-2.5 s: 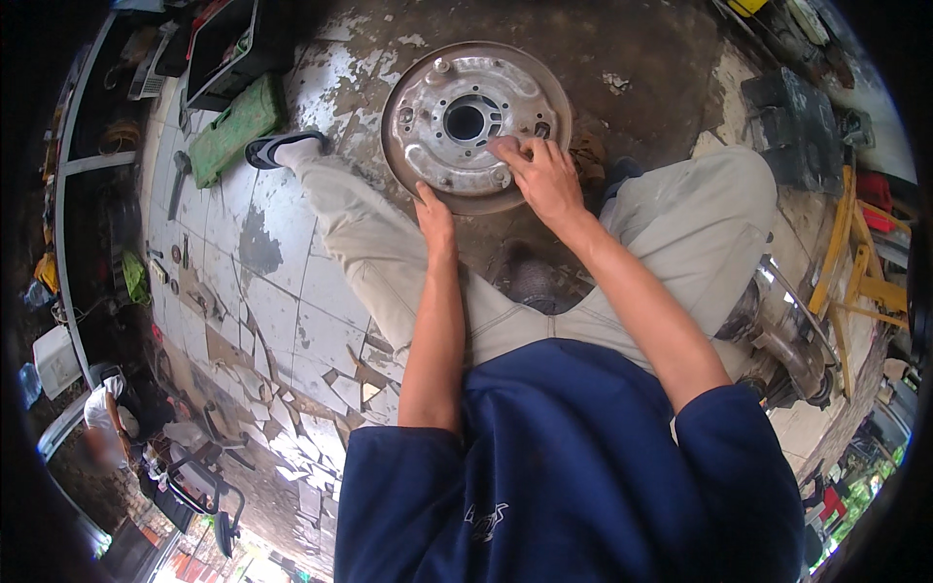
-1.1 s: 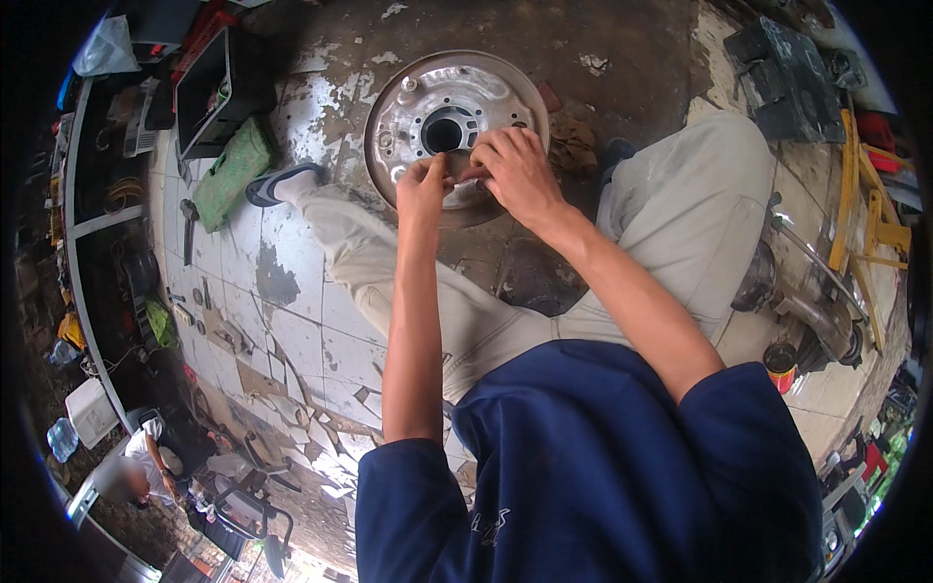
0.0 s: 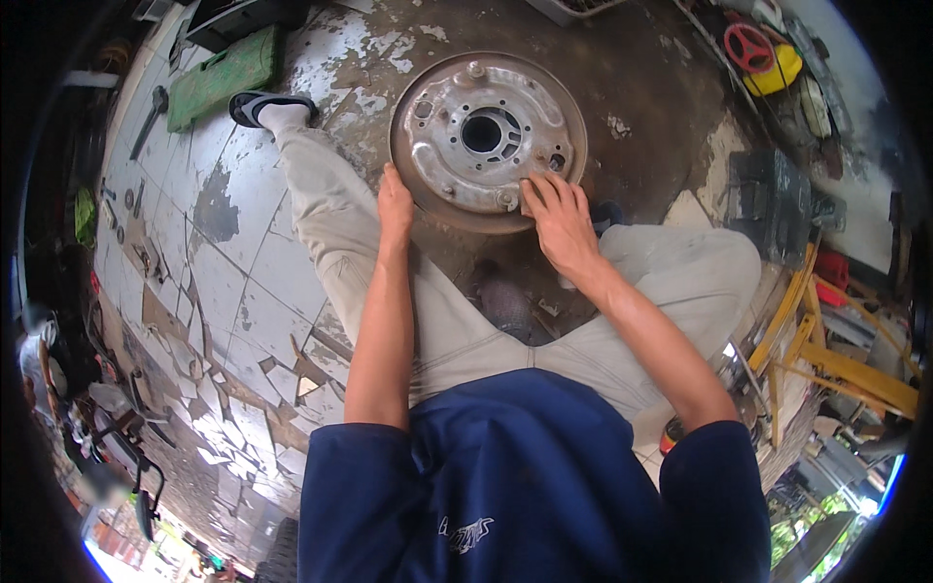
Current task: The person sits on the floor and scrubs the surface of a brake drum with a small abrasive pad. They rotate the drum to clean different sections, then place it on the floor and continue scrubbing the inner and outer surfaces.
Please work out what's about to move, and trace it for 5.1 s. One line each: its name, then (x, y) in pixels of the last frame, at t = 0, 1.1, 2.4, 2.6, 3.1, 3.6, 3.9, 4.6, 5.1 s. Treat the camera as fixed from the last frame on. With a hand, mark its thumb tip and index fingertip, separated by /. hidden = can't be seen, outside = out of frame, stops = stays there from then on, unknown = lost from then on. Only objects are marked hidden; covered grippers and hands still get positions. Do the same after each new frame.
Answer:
brown abrasive pad: (526, 201) (529, 176) (521, 189) stops
left hand: (385, 163)/(395, 165) (418, 166)/(403, 172) (456, 189)/(416, 160) (454, 182)/(396, 159) (458, 181)/(398, 169) stops
right hand: (539, 213)/(528, 182) (538, 197)/(519, 171) (520, 217)/(515, 183) (521, 212)/(514, 178) (532, 213)/(515, 178) (529, 209)/(516, 178) (526, 211)/(515, 178) stops

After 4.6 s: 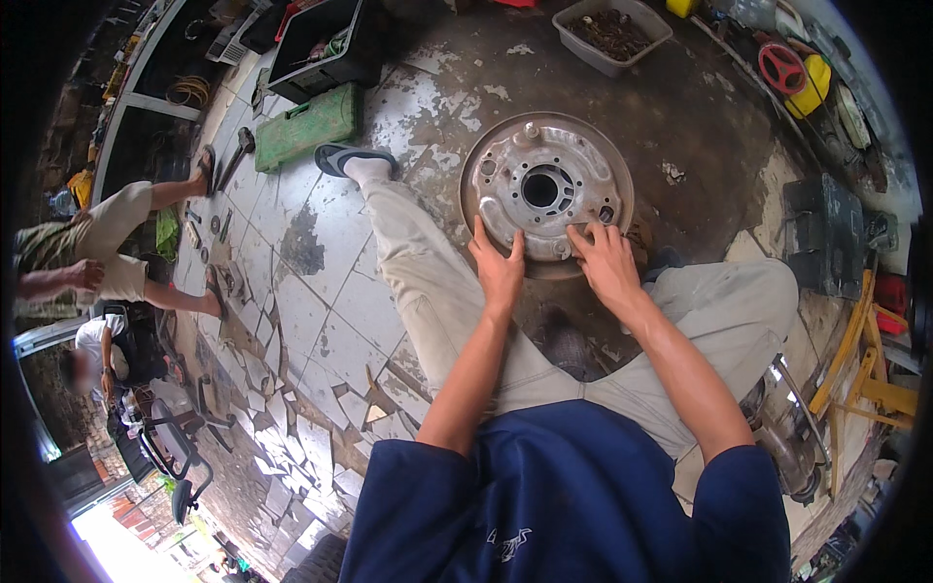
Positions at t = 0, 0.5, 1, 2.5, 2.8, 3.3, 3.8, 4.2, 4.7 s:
left hand: (520, 233)/(474, 218) (520, 235)/(473, 217) (521, 239)/(475, 222) (515, 233)/(502, 208) (515, 236)/(506, 208) stops
right hand: (583, 259)/(572, 228) (583, 263)/(572, 230) (583, 264)/(572, 231) (586, 249)/(576, 223) (586, 247)/(575, 222) (583, 257)/(572, 230) (433, 553)/(437, 551) (468, 555)/(485, 550) (577, 260)/(577, 231)

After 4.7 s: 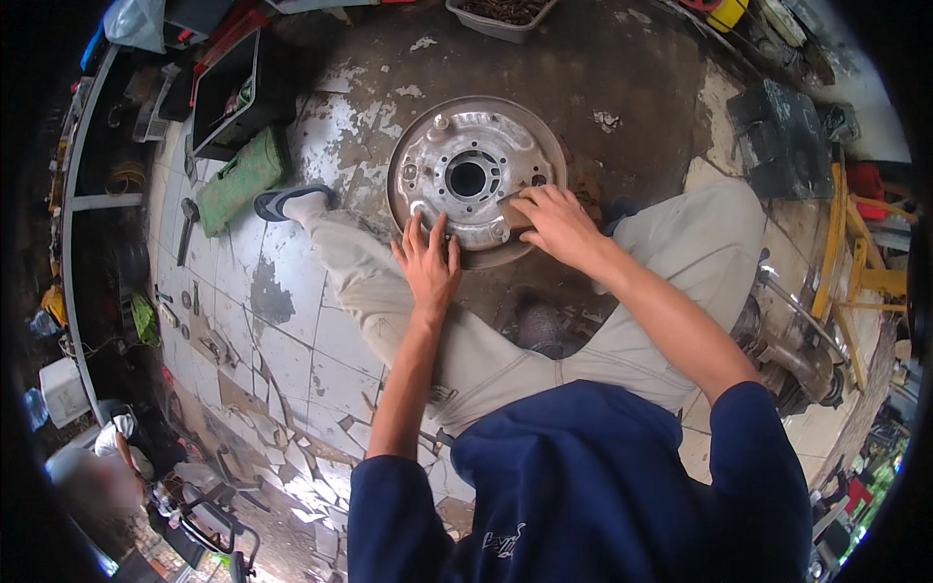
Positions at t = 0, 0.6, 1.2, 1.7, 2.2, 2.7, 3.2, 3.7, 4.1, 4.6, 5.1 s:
left hand: (455, 241)/(441, 215) (418, 230)/(388, 216) (415, 229)/(416, 230) (414, 228)/(417, 229) (413, 228)/(413, 228) (415, 227)/(414, 229) (414, 229)/(410, 227) (414, 229)/(408, 230) (415, 229)/(413, 228) (422, 237)/(421, 243) (421, 232)/(422, 233)
right hand: (523, 239)/(514, 210) (528, 227)/(508, 209) (531, 227)/(512, 208) (532, 225)/(511, 208) (529, 223)/(510, 204) (524, 220)/(509, 202) (520, 219)/(508, 202) (523, 220)/(511, 204) (525, 215)/(512, 200) (525, 217)/(510, 202) (520, 223)/(504, 203)

